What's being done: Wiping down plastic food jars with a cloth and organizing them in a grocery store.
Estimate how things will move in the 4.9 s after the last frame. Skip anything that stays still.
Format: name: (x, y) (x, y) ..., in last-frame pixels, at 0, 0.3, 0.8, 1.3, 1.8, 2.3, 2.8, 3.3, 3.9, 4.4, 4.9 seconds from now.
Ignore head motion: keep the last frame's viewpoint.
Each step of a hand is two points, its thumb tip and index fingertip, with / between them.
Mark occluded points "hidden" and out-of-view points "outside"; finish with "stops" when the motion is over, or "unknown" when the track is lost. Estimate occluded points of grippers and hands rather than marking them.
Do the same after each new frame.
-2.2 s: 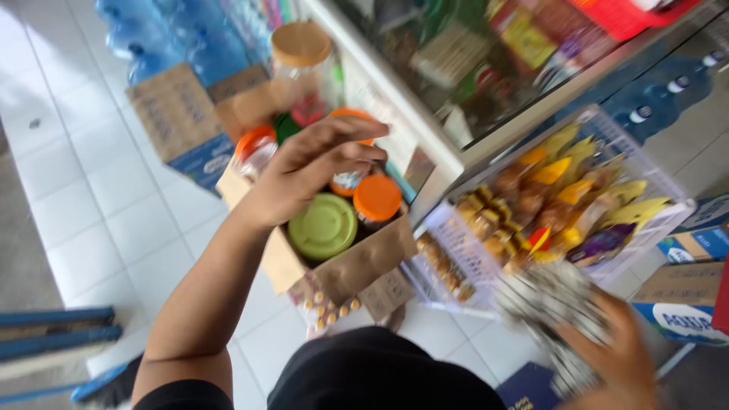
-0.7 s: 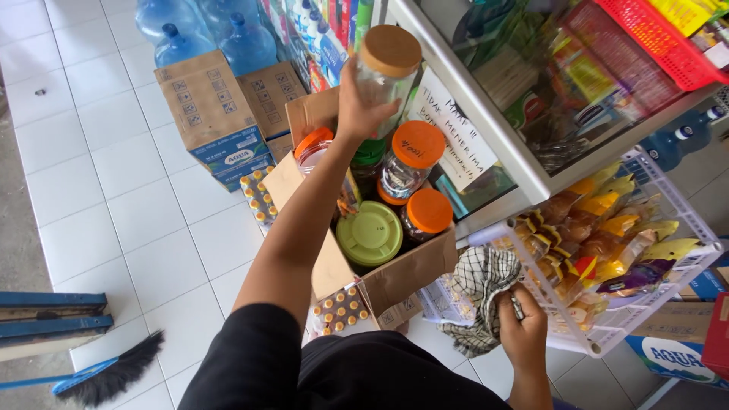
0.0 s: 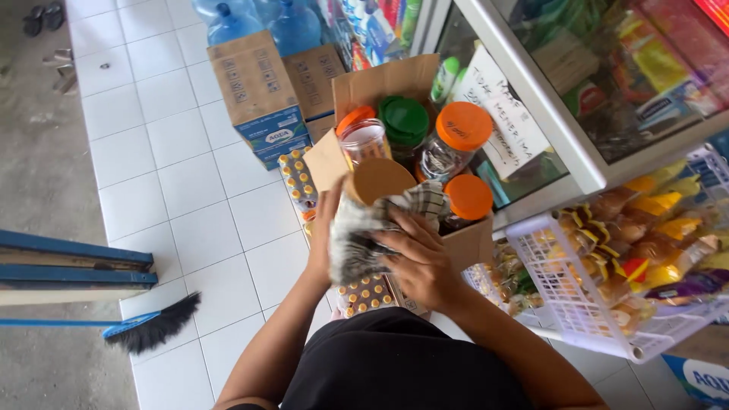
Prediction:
checkered cloth: (376, 233) (409, 217) (450, 190) (393, 243) (453, 228) (469, 188) (411, 290) (506, 295) (571, 327) (562, 323) (554, 320)
clear jar with tan lid: (379, 203) (369, 218) (397, 246) (384, 244) (389, 263) (405, 207) (397, 206) (531, 23) outside outside outside
left hand: (372, 233)/(367, 190) (382, 240)/(342, 178) (361, 218)/(396, 215) (377, 248)/(367, 202) (366, 281)/(383, 219) (392, 226)/(408, 194) (414, 254)/(410, 210) (526, 95)/(498, 33) (650, 2)/outside (639, 7)/outside (661, 37)/outside
right hand: (391, 262)/(382, 258) (401, 230)/(406, 208) (446, 205)/(452, 176) (408, 273)/(414, 240) (438, 263)/(454, 237) (448, 230)/(454, 211) (467, 229)/(433, 212) (516, 313)/(513, 294) (584, 345)/(600, 327) unknown

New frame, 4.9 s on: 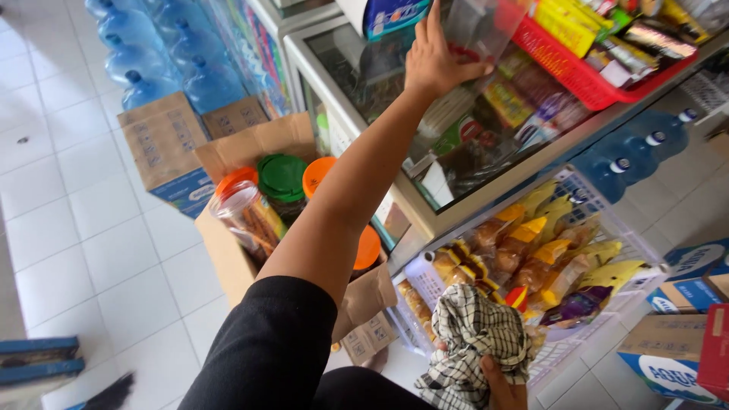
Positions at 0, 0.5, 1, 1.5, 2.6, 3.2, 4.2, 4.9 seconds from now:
checkered cloth: (475, 345) (434, 334) (414, 355) (391, 281) (271, 279) (362, 313) (328, 366) (427, 304)
clear jar with tan lid: (481, 28) (466, 57) stops
orange-lidded jar of purple sachets: (320, 180) (320, 180) (331, 206) (281, 299) (277, 339) (300, 354) (293, 389) (296, 338)
left hand: (484, 72)/(433, 4) (292, 166)/(263, 135) (349, 226)/(313, 179) (299, 332)/(257, 260) (251, 322)/(255, 271) (255, 335)/(304, 291) (298, 369)/(342, 323) (289, 338)/(288, 274)
right hand: (490, 394)/(497, 376) (458, 345)/(460, 317) (444, 364)/(444, 340) (348, 337)/(365, 312) (304, 312)/(297, 285) (325, 350)/(349, 288) outside/(296, 337) (424, 289)/(420, 289)

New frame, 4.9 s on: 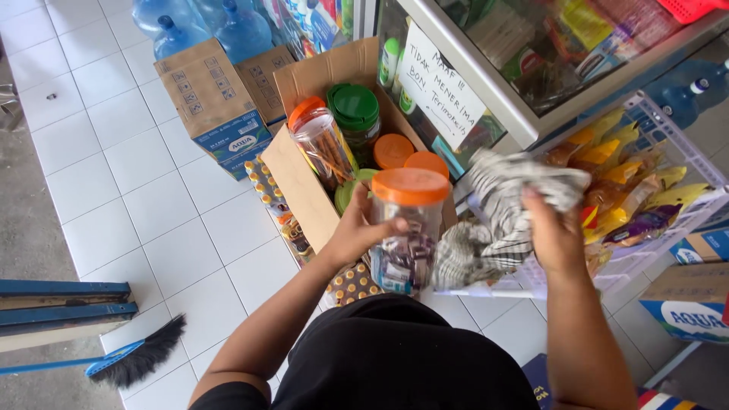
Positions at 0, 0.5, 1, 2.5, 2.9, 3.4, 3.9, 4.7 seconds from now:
checkered cloth: (507, 216) (494, 206) (479, 178) (561, 124) (591, 7) (601, 16) (602, 32) (714, 58)
orange-lidded jar of purple sachets: (407, 230) (419, 243) (410, 209) outside outside outside outside outside
left hand: (405, 227)/(389, 180) (385, 207)/(412, 205) (382, 186)/(413, 180) outside outside outside outside (507, 3)/outside
right hand: (506, 201)/(497, 205) (449, 224)/(450, 177) (427, 210)/(436, 173) (617, 46)/(633, 31) outside outside outside (720, 55)/outside

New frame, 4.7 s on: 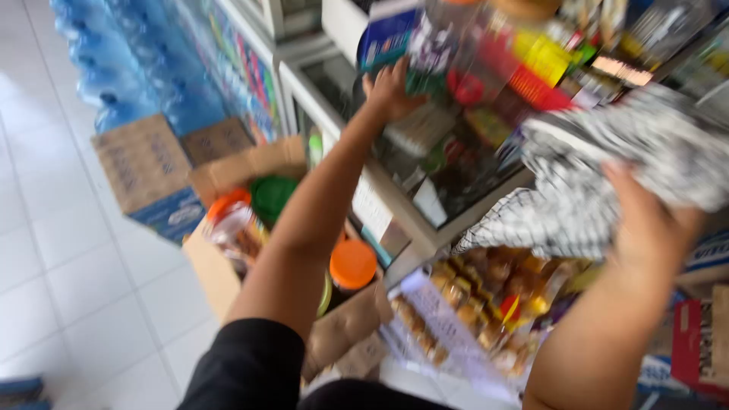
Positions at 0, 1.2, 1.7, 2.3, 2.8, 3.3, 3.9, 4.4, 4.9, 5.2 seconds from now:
checkered cloth: (592, 177) (405, 379) (377, 387) (384, 381) (393, 381) (348, 325) outside (438, 381) (459, 362) (427, 352)
open clear jar of sausage sticks: (239, 236) (236, 249) (205, 288) (282, 283) (306, 298) stops
orange wrapped sausage stick: hidden hidden hidden hidden hidden hidden (344, 377) (436, 189) (432, 174) (432, 174)
left hand: (426, 96)/(403, 51) (267, 233)/(234, 215) (285, 268)/(256, 240) (314, 253)/(319, 246) (322, 255)/(329, 251) (343, 368)/(341, 353) outside/(355, 393) (420, 189)/(433, 158) (326, 264)/(322, 244) (334, 265)/(331, 245)
right hand: (595, 176)/(627, 141) (422, 384)/(418, 358) (396, 378)/(390, 350) (404, 371)/(399, 343) (410, 370)/(407, 341) (351, 360)/(368, 319) (364, 387)/(366, 354) (462, 383)/(464, 352) (478, 377)/(489, 337) (445, 364)/(453, 331)

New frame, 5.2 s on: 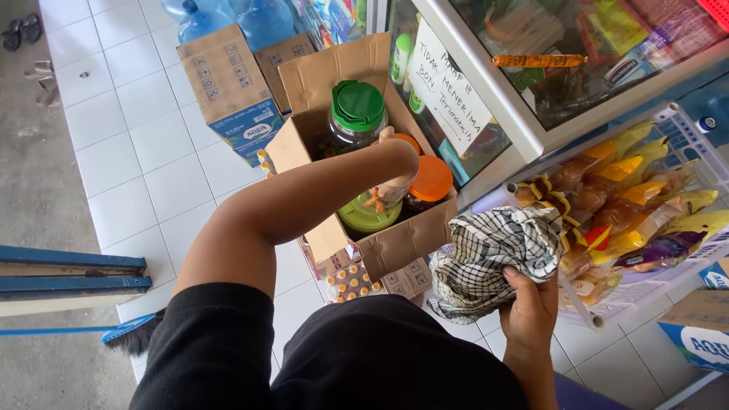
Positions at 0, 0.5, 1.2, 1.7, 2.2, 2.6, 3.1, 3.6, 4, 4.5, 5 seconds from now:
checkered cloth: (496, 262) (498, 216) (448, 268) (551, 287) (497, 260) (513, 228) (415, 232) (604, 270) (583, 272) (519, 257) (440, 215)
orange wrapped sausage stick: hidden (449, 205) (450, 166) (584, 98) (562, 72) stops
orange wrapped sausage stick: hidden hidden hidden hidden hidden (438, 190) (395, 187) (583, 117) (568, 93) (558, 92) (558, 92)
left hand: (403, 178)/(401, 159) (429, 209)/(430, 202) (447, 180)/(466, 181) (540, 113)/(562, 90) (395, 189)/(399, 180) (420, 188)/(430, 180) (402, 205)/(404, 194) (552, 131)/(584, 100) (508, 110)/(528, 95) (406, 170)/(405, 163) (422, 239)/(430, 225)
right hand: (514, 274)/(527, 244) (462, 247)/(474, 221) (471, 262)/(466, 245) (593, 283)/(596, 262) (519, 256)/(515, 239) (498, 248)/(504, 224) (433, 247)/(442, 230) (639, 288)/(670, 275) (617, 283)/(638, 270) (545, 265)/(558, 245) (434, 248)/(439, 222)

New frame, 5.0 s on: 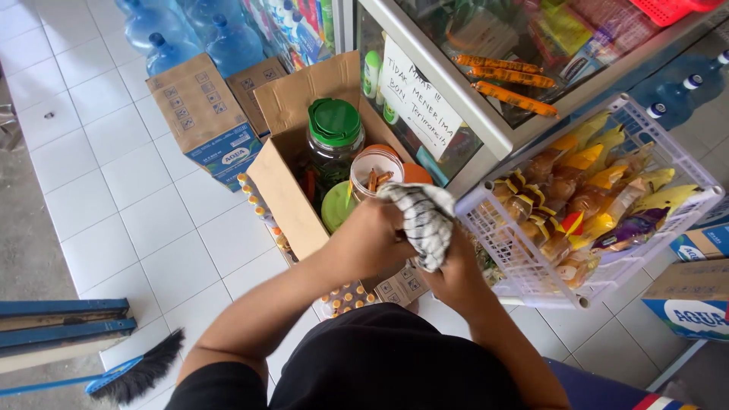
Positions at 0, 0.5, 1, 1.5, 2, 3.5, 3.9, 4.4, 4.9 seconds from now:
checkered cloth: (424, 219) (438, 264) (498, 280) (491, 256) (468, 260) (527, 267) (529, 262) (483, 247) (476, 234)
orange wrapped sausage stick: hidden (426, 227) (486, 47) (475, 54) stops
orange wrapped sausage stick: hidden hidden hidden hidden hidden (528, 135) (529, 104) (502, 99) (502, 99)
left hand: (410, 242)/(416, 228) (431, 237)/(438, 224) (478, 48)/(494, 33) (387, 152)/(388, 152) (371, 172)/(373, 167) (514, 138)/(543, 117) (490, 111)/(518, 99) (382, 174)/(378, 170) (393, 167)/(392, 164)
right hand: (421, 251)/(424, 225) (436, 257)/(439, 240) (505, 275)/(510, 266) (499, 253)/(506, 245) (479, 255)/(486, 243) (538, 255)/(547, 243) (538, 253)/(544, 241) (485, 242)/(486, 233) (471, 229)/(471, 215)

